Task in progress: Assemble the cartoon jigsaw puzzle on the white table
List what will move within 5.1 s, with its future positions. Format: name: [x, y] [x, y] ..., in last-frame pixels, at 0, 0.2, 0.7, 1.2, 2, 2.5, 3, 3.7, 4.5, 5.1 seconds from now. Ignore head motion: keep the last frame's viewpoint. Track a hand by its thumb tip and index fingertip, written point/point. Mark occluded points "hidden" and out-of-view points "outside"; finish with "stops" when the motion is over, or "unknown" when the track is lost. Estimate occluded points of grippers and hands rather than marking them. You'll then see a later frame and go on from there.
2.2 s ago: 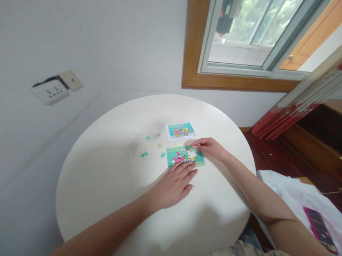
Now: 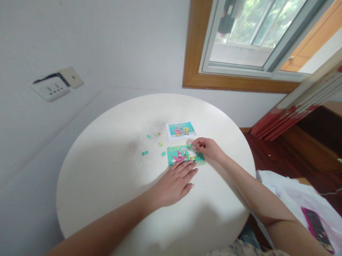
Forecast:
teal jigsaw piece: [191, 148] [192, 147] [194, 149] [194, 150] [165, 139] [160, 139] stops
yellow jigsaw piece with dark markings: [158, 134] [158, 134] [158, 134] [158, 134] [158, 134] [158, 134] [157, 134] [189, 143] [192, 155] [191, 155]
left hand: [194, 186]/[198, 172] [194, 186]/[198, 172] [194, 186]/[198, 172] [194, 186]/[198, 172] [191, 186]/[196, 175] [142, 138]/[147, 142] [141, 138]/[146, 141] [177, 167]/[182, 166] [187, 177]/[195, 168] [187, 178]/[195, 168]
right hand: [194, 148]/[192, 147] [194, 148]/[192, 147] [198, 149]/[194, 150] [197, 151]/[194, 151] [167, 137]/[164, 137] [160, 134]/[158, 133] [160, 135]/[158, 135] [188, 142]/[187, 139] [191, 152]/[191, 153] [191, 153]/[190, 152]

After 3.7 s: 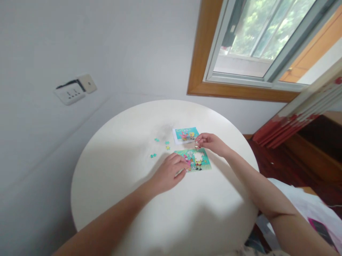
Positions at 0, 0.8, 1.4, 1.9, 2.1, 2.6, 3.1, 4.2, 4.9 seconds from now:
yellow jigsaw piece with dark markings: [197, 147] [198, 159] stops
left hand: [186, 169]/[190, 168] [194, 180]/[202, 172] [195, 181]/[202, 172] [194, 181]/[202, 172] [194, 181]/[202, 172] [194, 181]/[202, 172] [188, 170]/[191, 168] [161, 153]/[164, 148] [162, 147]/[163, 148]
right hand: [196, 146]/[194, 143] [198, 156]/[198, 157] [197, 157]/[196, 155] [202, 154]/[200, 156] [200, 158]/[199, 159] [199, 156]/[198, 156] [190, 150]/[185, 149] [170, 149]/[168, 148] [169, 148]/[166, 147]

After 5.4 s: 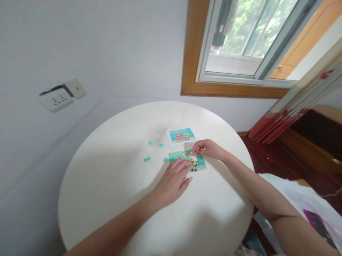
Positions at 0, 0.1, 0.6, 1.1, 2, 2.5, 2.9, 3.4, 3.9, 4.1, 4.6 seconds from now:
teal jigsaw piece: [161, 145] [161, 145] [161, 145] [161, 145] [161, 145] [161, 145] [161, 146] [172, 140] [194, 149] stops
left hand: [189, 177]/[195, 166] [194, 183]/[199, 170] [195, 184]/[199, 172] [195, 184]/[199, 172] [193, 182]/[197, 173] [132, 143]/[135, 139] [137, 143]/[140, 138] [159, 155]/[165, 151] [189, 181]/[196, 170] stops
right hand: [194, 154]/[193, 154] [195, 155]/[194, 155] [196, 156]/[194, 157] [197, 156]/[195, 157] [196, 153]/[193, 155] [167, 146]/[163, 145] [165, 146]/[162, 146] [174, 143]/[170, 141] [194, 149]/[195, 149] [193, 149]/[193, 150] [194, 151]/[194, 152]

